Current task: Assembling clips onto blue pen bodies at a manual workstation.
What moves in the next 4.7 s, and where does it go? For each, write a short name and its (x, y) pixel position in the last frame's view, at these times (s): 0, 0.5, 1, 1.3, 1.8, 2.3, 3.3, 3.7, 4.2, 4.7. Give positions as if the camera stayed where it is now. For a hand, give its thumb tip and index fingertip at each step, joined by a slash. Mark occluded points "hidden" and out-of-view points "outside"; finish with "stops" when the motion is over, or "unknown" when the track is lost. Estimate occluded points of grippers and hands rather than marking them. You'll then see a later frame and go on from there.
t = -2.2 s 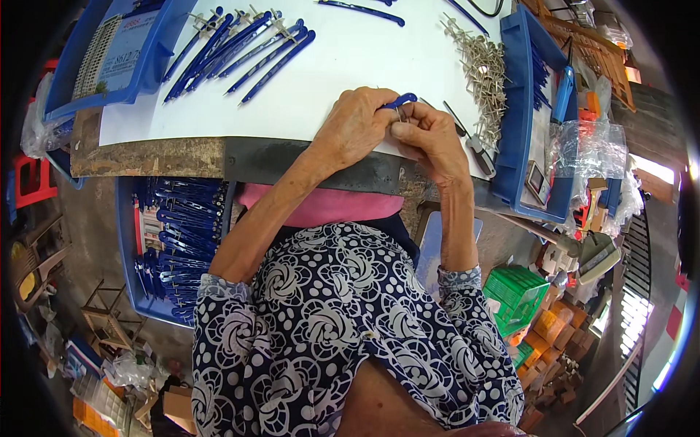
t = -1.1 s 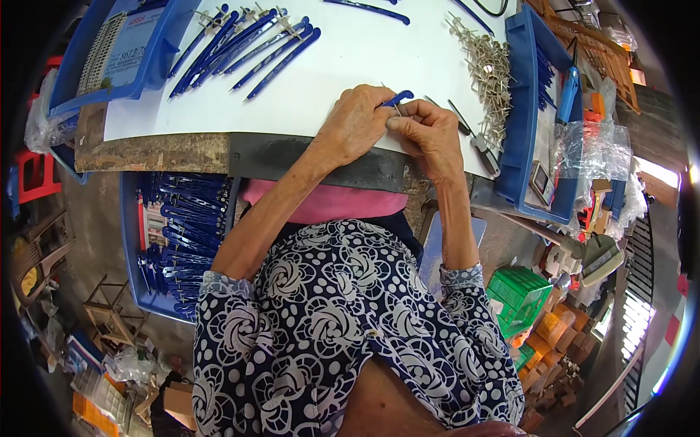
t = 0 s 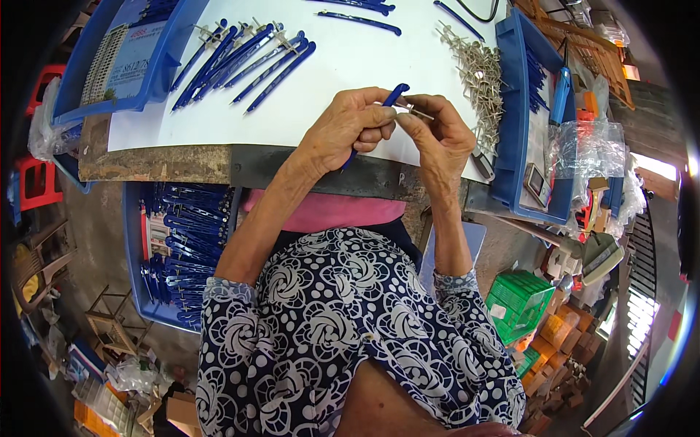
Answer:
blue plastic pen body: (374, 122) (375, 125) (380, 125) (397, 110) (399, 114) (396, 112) (387, 102) (390, 93) (392, 102) (388, 100)
small metal clip pin: (413, 110) (422, 114) (406, 115) (410, 119) (414, 124) (409, 123) (399, 110) (407, 104) (410, 116) (400, 112)
left hand: (389, 109)/(402, 109) (394, 107)/(403, 108) (401, 112)/(399, 112) (407, 117)/(404, 117) (407, 120)/(398, 117) (400, 117)/(394, 116) (392, 108)/(388, 107) (399, 100)/(397, 101) (398, 107)/(401, 113) (395, 105)/(399, 104)
right hand: (401, 115)/(409, 100) (424, 108)/(423, 96) (409, 120)/(403, 115) (415, 122)/(406, 119) (416, 130)/(411, 124) (397, 132)/(402, 124) (399, 121)/(405, 117) (414, 111)/(411, 100) (422, 114)/(403, 124) (408, 112)/(405, 119)

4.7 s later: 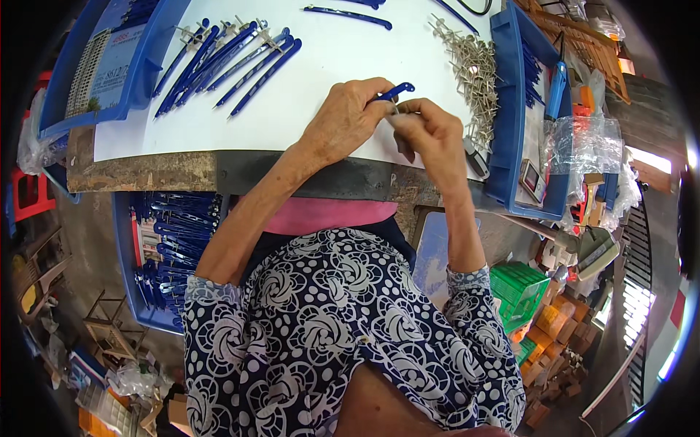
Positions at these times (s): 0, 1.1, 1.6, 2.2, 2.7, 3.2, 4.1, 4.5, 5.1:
blue plastic pen body: (381, 98) (394, 99) (388, 101) (402, 100) (415, 92) (426, 100) (427, 97) (415, 92) (407, 87)
small metal clip pin: (394, 110) (421, 95) (384, 137) (419, 122) (438, 111) (466, 86) (463, 104) (436, 101) (397, 128)
left hand: (388, 104)/(392, 102) (399, 99)/(404, 91) (430, 54)/(435, 34) (415, 56)/(411, 29) (413, 68)/(404, 33) (423, 73)/(418, 42) (420, 75)/(408, 35) (414, 103)/(420, 87) (442, 57)/(428, 24)
right hand: (401, 111)/(398, 117) (420, 102)/(415, 99) (393, 145)/(392, 134) (424, 126)/(424, 114) (437, 110)/(439, 98) (452, 103)/(453, 93) (459, 104)/(458, 95) (429, 103)/(429, 94) (404, 127)/(399, 117)

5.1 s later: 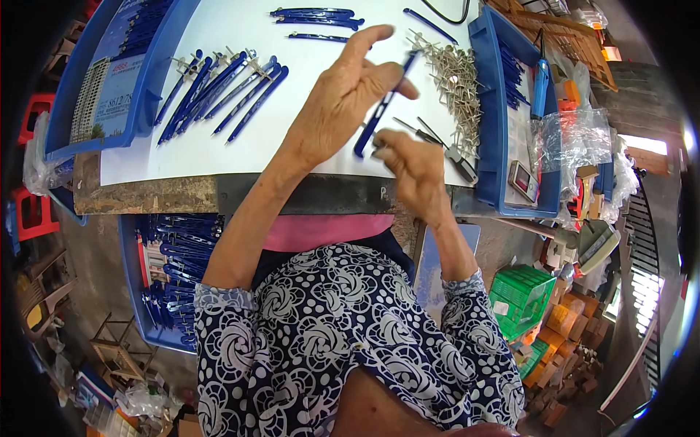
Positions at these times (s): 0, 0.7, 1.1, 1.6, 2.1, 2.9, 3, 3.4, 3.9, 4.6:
blue plastic pen body: (385, 104) (401, 104) (410, 97) (401, 123) (417, 122) (372, 110) (370, 110) (362, 121) (334, 138) (315, 98)
small metal clip pin: (378, 143) (389, 135) (394, 131) hidden hidden (395, 110) (391, 112) (382, 125) (368, 117) (338, 100)
left hand: (406, 75)/(396, 44) (385, 86)/(378, 58) (391, 87)/(382, 41) (403, 100)/(404, 59) (413, 100)/(415, 60) (379, 119)/(378, 112) (375, 115)/(371, 110) (371, 128)/(370, 122) (355, 118)/(356, 116) (324, 102)/(324, 98)
right hand: (385, 141)/(379, 133) (427, 125)/(420, 112) (394, 136)/(393, 130) (426, 135)/(423, 121) (440, 119)/(430, 110) (395, 113)/(383, 108) (399, 111)/(380, 111) (394, 122)/(376, 133) (367, 124)/(370, 116) (345, 109)/(346, 93)

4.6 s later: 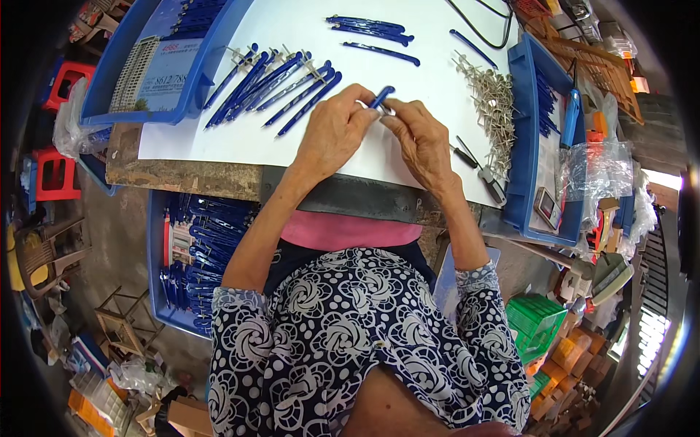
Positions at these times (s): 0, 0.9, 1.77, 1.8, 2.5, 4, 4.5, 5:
blue plastic pen body: (372, 106) (312, 97) (335, 102) stops
blue plastic pen body: (366, 23) (366, 23) (366, 23) (366, 23) (366, 23) (380, 33) (396, 55) (418, 79)
blue plastic pen body: (373, 32) (373, 32) (373, 32) (373, 32) (380, 32) (410, 70) stops
left hand: (372, 111)/(371, 107) (321, 99)/(317, 91) (385, 59)/(392, 53) (385, 60)/(392, 55) (384, 57)/(387, 51) (373, 34)/(371, 33) (393, 54)/(391, 54) (417, 69)/(425, 58)
right hand: (389, 120)/(391, 104) outside/(505, 424) (412, 244)/(395, 223) (412, 241)/(395, 219) (410, 196)/(404, 181) (389, 212)/(382, 198) (391, 217)/(384, 204) (464, 152)/(457, 142)

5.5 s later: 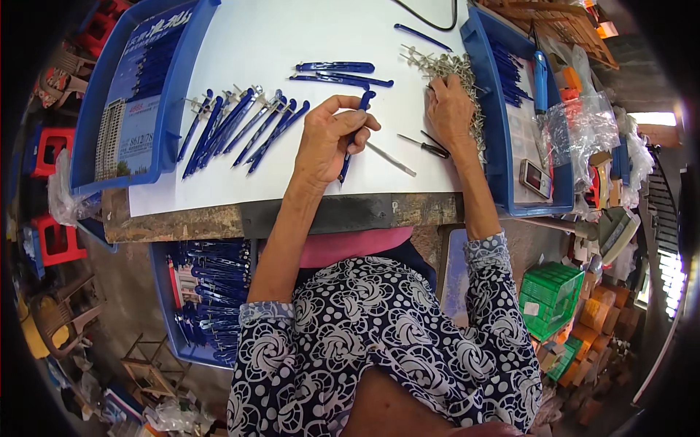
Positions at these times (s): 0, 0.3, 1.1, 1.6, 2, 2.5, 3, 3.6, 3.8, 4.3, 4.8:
blue plastic pen body: (354, 134) (353, 130) (376, 154) (381, 161) (380, 163) (389, 153) (392, 146) (384, 152) stops
small metal clip pin: hidden (411, 109) (404, 135) (406, 145) (408, 150) (409, 152) (404, 154) (394, 160) (395, 162) (398, 156) (401, 162)
left hand: (362, 112)/(363, 106) (356, 107)/(362, 105) (372, 124)/(390, 127) (387, 134)/(398, 135) (392, 139)/(400, 142) (398, 148)/(403, 147) (395, 154)/(397, 150) (384, 158)/(386, 154) (384, 160)/(386, 158) (392, 157)/(393, 154) (392, 156)/(392, 156)
right hand: (435, 93)/(433, 87) (413, 106)/(411, 107) (416, 142)/(400, 137) (417, 150)/(404, 150) (423, 153)/(407, 155) (422, 155)/(408, 155) (413, 159)/(404, 158) (399, 169)/(394, 161) (397, 171)/(394, 162) (402, 165)/(403, 154) (400, 170)/(403, 151)

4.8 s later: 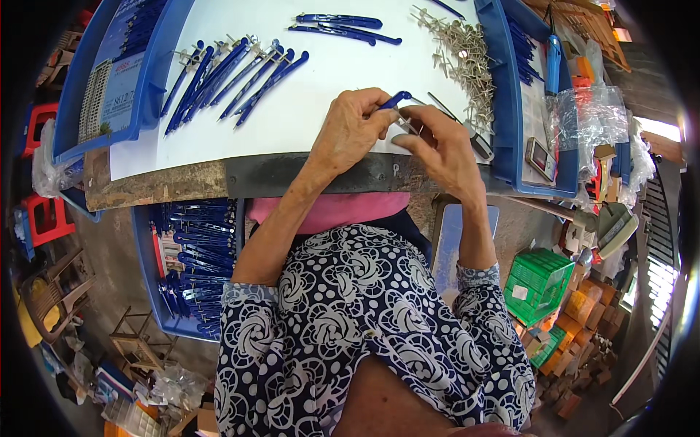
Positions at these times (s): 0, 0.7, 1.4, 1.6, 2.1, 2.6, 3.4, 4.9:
right hand: (405, 131)/(409, 112) (403, 129)/(401, 120) (405, 128)/(402, 118) (401, 127)/(399, 115) (406, 119)/(399, 115) (403, 122)/(401, 116) (413, 123)/(398, 123) (405, 117)/(393, 124)

